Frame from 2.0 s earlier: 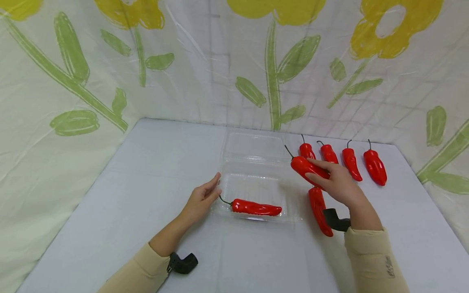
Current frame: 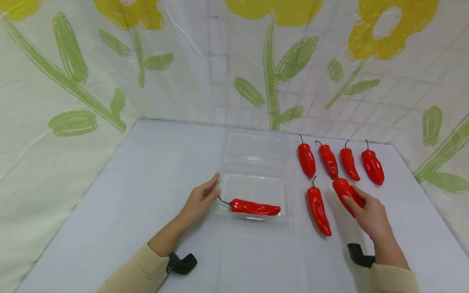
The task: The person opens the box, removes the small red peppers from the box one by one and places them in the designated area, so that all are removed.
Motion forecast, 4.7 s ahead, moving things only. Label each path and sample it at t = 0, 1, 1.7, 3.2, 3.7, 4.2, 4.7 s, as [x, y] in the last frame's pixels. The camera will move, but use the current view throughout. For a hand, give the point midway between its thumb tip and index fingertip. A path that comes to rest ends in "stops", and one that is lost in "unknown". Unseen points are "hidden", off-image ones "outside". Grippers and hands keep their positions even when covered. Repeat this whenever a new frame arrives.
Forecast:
red pepper: [350, 199] [349, 208] [346, 209] stops
right hand: [345, 191] [346, 202] [343, 202] stops

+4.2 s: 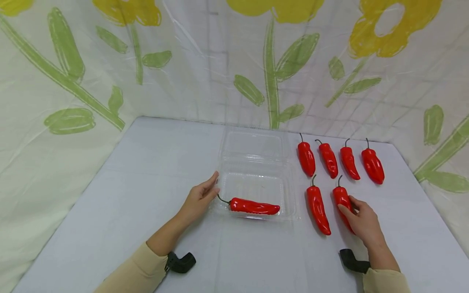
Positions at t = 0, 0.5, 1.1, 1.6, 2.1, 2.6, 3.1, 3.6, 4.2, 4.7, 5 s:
right hand: [342, 201] [341, 200] [341, 200] [346, 197] [338, 190] [324, 183] [305, 171] [289, 169] [267, 174] [254, 184] [252, 188]

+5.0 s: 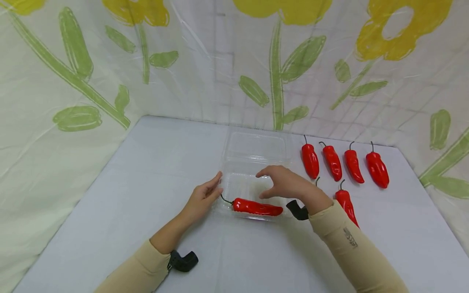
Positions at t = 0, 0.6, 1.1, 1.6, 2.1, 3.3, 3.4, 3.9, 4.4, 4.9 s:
red pepper: [257, 208] [257, 208] [257, 208] [257, 208] [256, 205] [261, 192] [262, 191] [265, 187] [270, 182] [278, 179]
right hand: [255, 188] [251, 198] [249, 205] [250, 209] [248, 206] [249, 193] [250, 192] [254, 188] [260, 181] [268, 178]

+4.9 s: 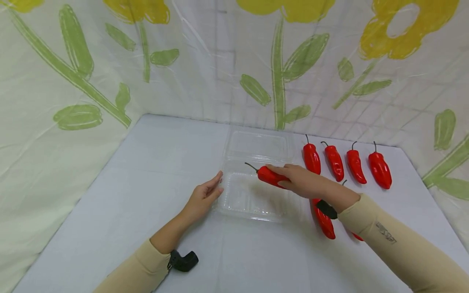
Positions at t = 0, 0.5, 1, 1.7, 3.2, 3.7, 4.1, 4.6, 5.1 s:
red pepper: [279, 179] [289, 177] [300, 177] [323, 178] [380, 196] [383, 206] [382, 210] [381, 218] [378, 220]
right hand: [269, 178] [282, 176] [294, 175] [318, 175] [376, 191] [380, 199] [378, 204] [377, 211] [375, 212]

